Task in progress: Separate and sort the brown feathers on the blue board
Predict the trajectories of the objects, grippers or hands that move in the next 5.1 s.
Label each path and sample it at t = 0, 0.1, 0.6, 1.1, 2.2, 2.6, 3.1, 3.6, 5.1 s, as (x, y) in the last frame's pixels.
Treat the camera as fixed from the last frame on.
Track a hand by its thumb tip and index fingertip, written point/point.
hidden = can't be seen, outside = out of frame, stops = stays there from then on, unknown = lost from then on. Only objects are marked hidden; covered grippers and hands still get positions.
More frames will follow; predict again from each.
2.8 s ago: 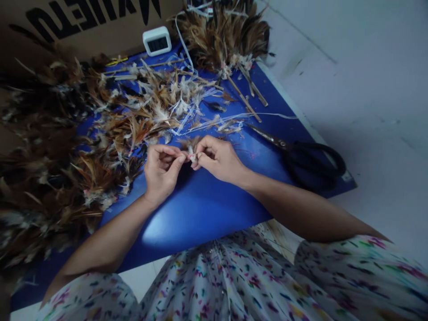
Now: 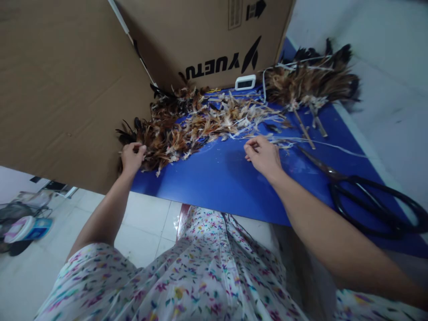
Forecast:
right hand: (246, 147)/(246, 146) (244, 147)/(246, 145) (243, 150)/(239, 149) (242, 152)/(236, 152) (244, 155)/(238, 153) (331, 177)/(332, 168) (333, 187)/(340, 178) (343, 191)/(351, 186) (343, 193)/(357, 189)

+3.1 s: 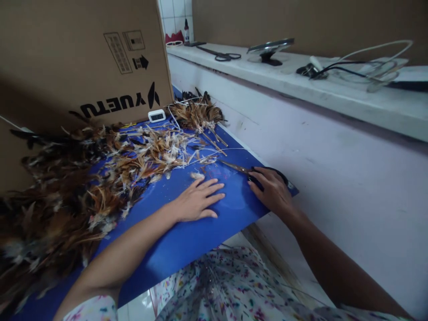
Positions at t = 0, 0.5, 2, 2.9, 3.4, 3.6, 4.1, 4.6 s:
loose pile of brown and white feathers: (148, 155) (148, 155) (154, 158) (159, 160) (155, 158) stops
left hand: (217, 217)/(225, 196) (230, 197)/(239, 178) (164, 161)/(146, 156) (115, 193)/(111, 187) (141, 200)/(129, 181) (146, 205)/(141, 193) (100, 201)/(93, 193) (147, 194)/(145, 191)
right hand: (250, 181)/(249, 173) (255, 182)/(256, 176) (256, 183)/(259, 177) (257, 184)/(260, 179) (257, 184)/(259, 179) (257, 184)/(259, 179) (256, 184)/(259, 179) (249, 179)/(251, 173)

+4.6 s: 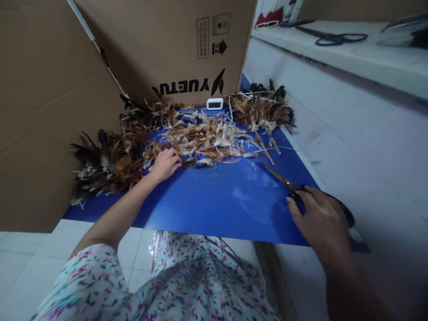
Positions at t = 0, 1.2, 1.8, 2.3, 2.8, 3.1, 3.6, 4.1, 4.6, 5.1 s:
brown feather tuft: hidden hidden hidden (195, 139) (187, 145) (185, 151) (185, 145) (153, 133) hidden hidden
left hand: (181, 165)/(180, 162) (172, 154)/(172, 149) (194, 155)/(190, 153) (187, 150)/(187, 152) (186, 143)/(184, 148) (182, 141)/(189, 149) (188, 150)/(187, 148) (155, 140)/(151, 134) (180, 147)/(181, 143) (194, 158)/(196, 157)
right hand: (290, 197)/(297, 191) (205, 147)/(204, 150) (209, 145)/(204, 142) (209, 139)/(207, 139) (202, 143)/(195, 142) (199, 148)/(191, 151) (198, 147)/(191, 145) (210, 161)/(207, 163) (209, 154)/(207, 155) (202, 158)/(201, 156)

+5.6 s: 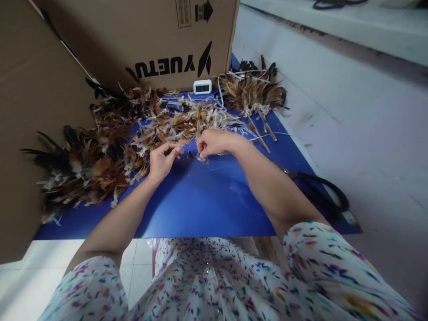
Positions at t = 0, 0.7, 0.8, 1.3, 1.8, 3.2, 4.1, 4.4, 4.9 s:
pale tan feather tuft: (181, 144) (179, 145) (178, 145) (178, 144) (179, 144) (177, 145) (173, 141) (170, 138) (168, 137)
left hand: (181, 147)/(181, 151) (182, 148)/(181, 149) (182, 148)/(181, 149) (182, 149)/(180, 150) (182, 149)/(181, 150) (180, 150)/(180, 151) (179, 146)/(177, 148) (175, 144)/(173, 145) (173, 143)/(172, 145)
right hand: (203, 156)/(201, 154) (206, 150)/(201, 150) (207, 148)/(200, 148) (212, 140)/(206, 137) (206, 145)/(201, 143) (205, 144)/(201, 142) (204, 139)/(200, 140) (195, 141)/(200, 142) (202, 134)/(203, 138)

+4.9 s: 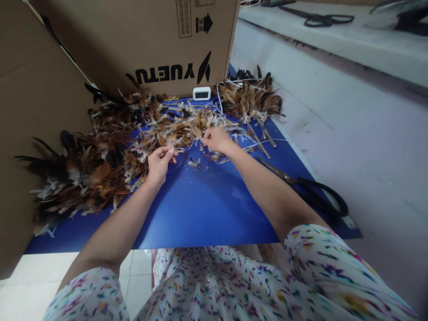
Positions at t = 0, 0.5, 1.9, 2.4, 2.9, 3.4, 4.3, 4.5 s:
pale tan feather tuft: (170, 143) (162, 138) (141, 133) (137, 132) (138, 132) (152, 134) stops
brown feather tuft with white quills: (197, 133) (200, 124) (177, 190) stops
reddish-brown feather tuft: hidden hidden (167, 152) (164, 163) (167, 181) stops
left hand: (175, 149)/(174, 151) (169, 146)/(166, 148) (150, 138)/(149, 142) (146, 138)/(145, 141) (147, 138)/(146, 142) (160, 142)/(159, 143) (160, 139)/(158, 142) (157, 138)/(155, 141)
right hand: (203, 140)/(204, 144) (209, 130)/(208, 127) (178, 153)/(178, 153) (179, 162)/(177, 161) (182, 150)/(178, 150) (192, 144)/(189, 143) (182, 155)/(186, 151) (185, 153)/(185, 154)

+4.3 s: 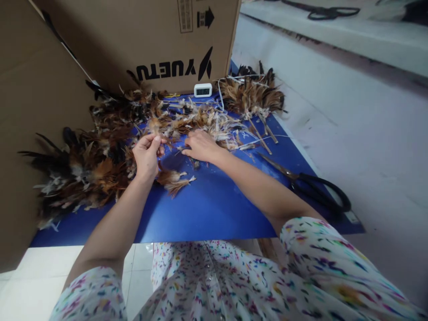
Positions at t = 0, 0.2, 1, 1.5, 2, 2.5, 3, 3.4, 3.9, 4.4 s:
pale tan feather tuft: (155, 127) (153, 126) (139, 123) (126, 119) (121, 113) (135, 119) (142, 120) (159, 128) (183, 142) (175, 140)
brown feather tuft with white quills: (179, 185) (179, 185) (179, 185) (176, 185) (168, 181) (161, 177) (161, 177) (161, 177) hidden hidden
reddish-brown feather tuft: (168, 177) (168, 177) (168, 177) (165, 178) (149, 168) (151, 169) hidden hidden hidden hidden
narrow brown feather tuft: (181, 152) (181, 152) (179, 162) hidden hidden hidden hidden hidden hidden hidden
left hand: (162, 135)/(160, 137) (159, 134)/(156, 137) (147, 130)/(146, 134) (136, 128)/(135, 132) (132, 124)/(132, 127) (141, 127)/(142, 131) (148, 129)/(147, 133) (163, 136)/(162, 138) (184, 150)/(182, 150) (180, 146)/(176, 147)
right hand: (184, 152)/(187, 147) (187, 149)/(186, 151) (186, 152)/(178, 151) (185, 192)/(178, 175) (157, 172)/(156, 171) (177, 147)/(171, 148) (169, 157)/(163, 158) (196, 148)/(194, 141) (198, 144)/(195, 145) (198, 141)/(200, 145)

